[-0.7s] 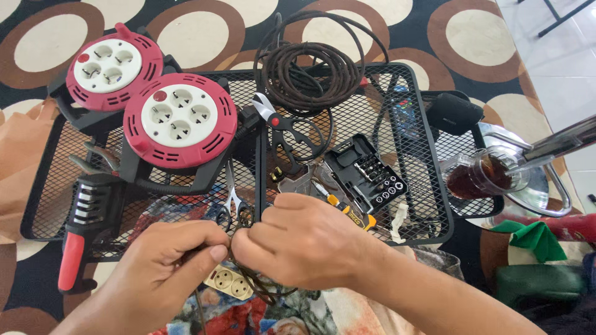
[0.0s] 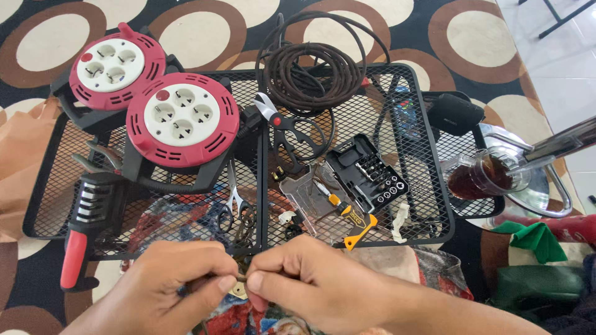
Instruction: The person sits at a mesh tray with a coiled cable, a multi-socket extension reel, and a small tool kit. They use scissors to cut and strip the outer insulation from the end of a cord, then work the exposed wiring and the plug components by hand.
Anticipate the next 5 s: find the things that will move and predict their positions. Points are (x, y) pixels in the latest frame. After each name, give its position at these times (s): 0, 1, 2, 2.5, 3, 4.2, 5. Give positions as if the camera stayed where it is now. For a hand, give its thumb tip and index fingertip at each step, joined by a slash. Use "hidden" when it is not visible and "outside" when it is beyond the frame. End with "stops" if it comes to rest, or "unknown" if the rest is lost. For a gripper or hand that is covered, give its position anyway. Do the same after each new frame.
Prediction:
small black-handled steel scissors: (234, 196) (234, 196) (234, 196) (234, 196) (234, 190) (253, 197) (218, 253)
thin brown electrical cord: (241, 277) (227, 310) (231, 280) (231, 277) (155, 221) (171, 219) (192, 231)
left hand: (226, 283)/(227, 283) (213, 314)/(213, 313) (218, 298)/(220, 277) (217, 285)/(220, 276) (145, 233)/(151, 228) (162, 232)/(167, 227) (186, 242)/(187, 235)
right hand: (256, 287)/(267, 307) (248, 320)/(246, 306) (244, 288)/(251, 278) (243, 273)/(250, 272) (225, 226)/(233, 208) (275, 228)/(272, 203) (231, 328)/(236, 276)

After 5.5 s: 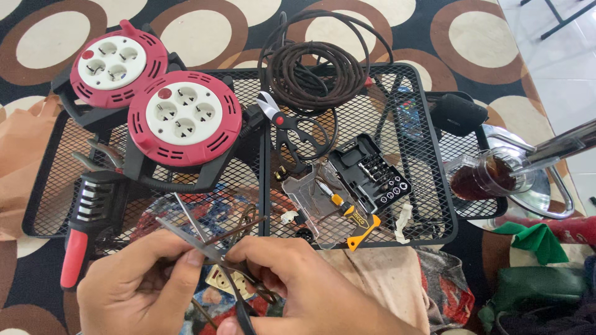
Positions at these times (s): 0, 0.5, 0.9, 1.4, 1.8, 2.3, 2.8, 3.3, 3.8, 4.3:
small black-handled steel scissors: (213, 255) (216, 253) (213, 255) (216, 254) (212, 260) (214, 259) (210, 261) (214, 260) (247, 191) (241, 193)
thin brown electrical cord: (205, 245) (207, 243) (207, 244) (210, 245) (207, 249) (212, 252) (207, 249) (182, 244) (178, 234) (216, 248)
left hand: (194, 254)/(200, 239) (195, 256)/(202, 245) (190, 258)/(199, 245) (196, 258)/(200, 249) (191, 262)/(198, 249) (195, 265)/(204, 253) (192, 263)/(196, 257) (179, 249)/(177, 235) (168, 243)/(168, 230) (202, 262)/(202, 248)
right hand: (228, 331)/(227, 276) (227, 324)/(231, 283) (236, 330)/(236, 288) (236, 330)/(241, 285) (241, 331)/(237, 280) (246, 334)/(240, 286) outside/(239, 297) (240, 331)/(241, 278) (247, 221)/(259, 207) (229, 262)/(234, 245)

